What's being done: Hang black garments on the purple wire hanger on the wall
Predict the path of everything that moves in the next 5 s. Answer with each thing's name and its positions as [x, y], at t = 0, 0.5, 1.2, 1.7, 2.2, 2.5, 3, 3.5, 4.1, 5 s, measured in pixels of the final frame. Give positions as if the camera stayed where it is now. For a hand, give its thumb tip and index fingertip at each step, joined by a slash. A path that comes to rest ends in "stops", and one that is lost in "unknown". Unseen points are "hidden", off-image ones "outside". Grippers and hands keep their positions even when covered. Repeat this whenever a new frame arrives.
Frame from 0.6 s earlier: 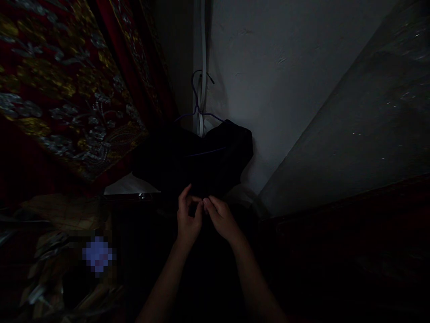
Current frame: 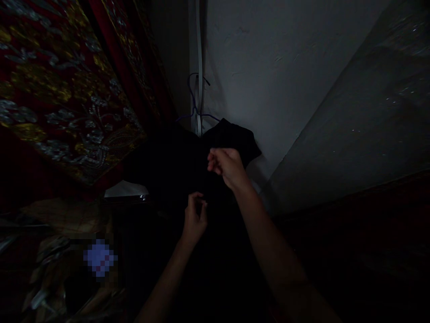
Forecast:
black short-sleeved garment: [203, 220] [201, 221] [197, 219] [195, 218] [196, 228] [203, 247] [210, 242] [195, 233] [196, 232] [208, 217]
left hand: [205, 204]/[202, 197] [193, 144]/[196, 136] [193, 138]/[191, 138] [179, 123]/[180, 124] [158, 182]/[158, 186] [195, 182]/[194, 182] [200, 210]/[203, 211] [159, 189]/[154, 192] [156, 175]/[150, 181] [158, 134]/[164, 132]
right hand: [209, 148]/[210, 160] [202, 137]/[201, 153] [198, 140]/[199, 152] [200, 153]/[202, 161] [210, 187]/[210, 198] [198, 195]/[201, 184] [208, 180]/[219, 187] [215, 155]/[215, 158] [222, 155]/[225, 159] [251, 135]/[251, 133]

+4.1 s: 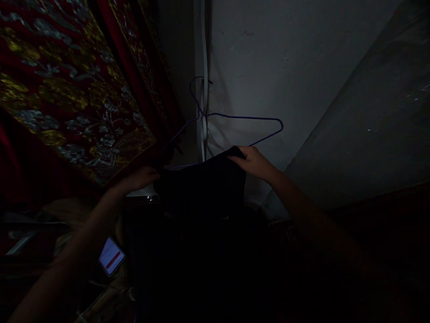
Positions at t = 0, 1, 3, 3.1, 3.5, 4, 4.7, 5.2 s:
black short-sleeved garment: [202, 233] [214, 219] [187, 228] [200, 215] [203, 218] [199, 220] [207, 221] [211, 222]
purple wire hanger: [207, 133] [206, 127] [217, 154] [231, 135] [208, 132] [211, 130] stops
left hand: [163, 176]/[158, 182] [165, 137]/[171, 135] [189, 155]/[195, 151] [158, 149]/[177, 158] [177, 179]/[168, 173] [182, 193]/[176, 187] [208, 211]/[212, 212] [204, 173]/[204, 155]
right hand: [227, 157]/[231, 161] [257, 137]/[257, 135] [227, 174]/[235, 152] [240, 164]/[257, 140] [232, 159]/[245, 121] [202, 198]/[206, 208] [212, 193]/[210, 205] [216, 146]/[214, 160]

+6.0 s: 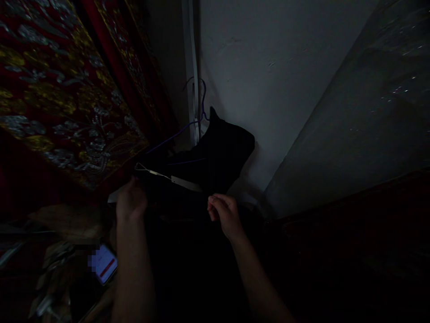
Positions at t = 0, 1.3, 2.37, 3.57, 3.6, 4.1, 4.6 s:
black short-sleeved garment: [195, 229] [197, 240] [199, 239] [200, 230] [201, 229] [216, 230] [192, 240]
purple wire hanger: [203, 133] [203, 133] [214, 137] [200, 134] [201, 134] [205, 134] [159, 173]
left hand: [143, 180]/[142, 181] [174, 212]/[176, 209] [157, 157]/[157, 160] [157, 139]/[162, 138] [157, 138]/[161, 139] [179, 128]/[187, 134] [162, 172]/[155, 175]
right hand: [209, 195]/[209, 210] [212, 157]/[214, 164] [231, 166]/[232, 173] [258, 138]/[244, 147] [257, 139]/[243, 151] [261, 175]/[257, 177] [223, 178]/[220, 168]

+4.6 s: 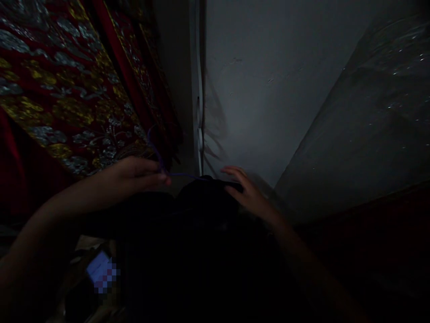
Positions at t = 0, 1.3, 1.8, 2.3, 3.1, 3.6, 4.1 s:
black short-sleeved garment: [195, 247] [204, 230] [203, 230] [203, 232] [200, 231] [204, 228] [191, 238]
purple wire hanger: [167, 179] [201, 144] stops
left hand: [169, 178]/[162, 181] [203, 215]/[184, 201] [206, 221]/[202, 217] [204, 222]/[201, 218] [201, 211]/[200, 204] [193, 144]/[193, 146] unknown
right hand: [226, 186]/[223, 176] [206, 209]/[207, 219] [204, 213]/[208, 218] [205, 218]/[208, 225] [205, 148]/[206, 156] [202, 160]/[204, 167] [203, 203]/[204, 212]

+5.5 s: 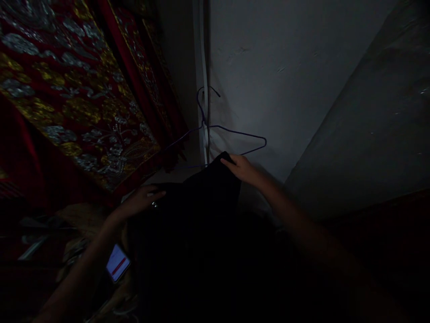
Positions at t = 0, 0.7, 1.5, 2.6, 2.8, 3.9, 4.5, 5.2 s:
black short-sleeved garment: [198, 240] [208, 243] [220, 228] [216, 222] [215, 221] [191, 238] [218, 244] [210, 227]
purple wire hanger: [206, 143] [206, 143] [211, 140] [203, 139] [204, 141] [193, 184] [207, 195] [212, 142]
left hand: [169, 194]/[167, 195] [171, 188]/[168, 193] [177, 149]/[182, 148] [171, 140]/[173, 135] [163, 147]/[163, 147] [213, 166]/[232, 162] [204, 185]/[212, 158] [175, 192]/[164, 183]
right hand: [220, 159]/[226, 166] [236, 164]/[244, 172] [279, 141]/[276, 140] unknown

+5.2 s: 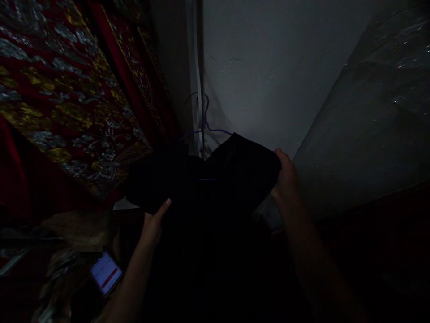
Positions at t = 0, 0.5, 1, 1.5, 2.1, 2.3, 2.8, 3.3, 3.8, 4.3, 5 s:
black short-sleeved garment: [205, 233] [197, 232] [204, 236] [206, 233] [206, 232] [205, 234] [206, 235] [207, 230] [206, 231] [199, 235] [205, 249]
left hand: [169, 197]/[158, 188] [178, 215]/[171, 209] [187, 222]/[181, 213] [209, 223]/[210, 227] [205, 221]/[207, 219] [204, 221]/[206, 217] [205, 223]/[206, 215] [208, 201]/[205, 192] [191, 143]/[193, 142] unknown
right hand: [274, 147]/[269, 154] [210, 198]/[207, 217] [205, 217]/[209, 234] [215, 189]/[214, 200] [207, 216]/[211, 221] [208, 217]/[208, 222] [211, 215]/[210, 222] [211, 149]/[209, 156] [209, 164]/[209, 171] [220, 199]/[218, 204] [229, 198]/[226, 204]

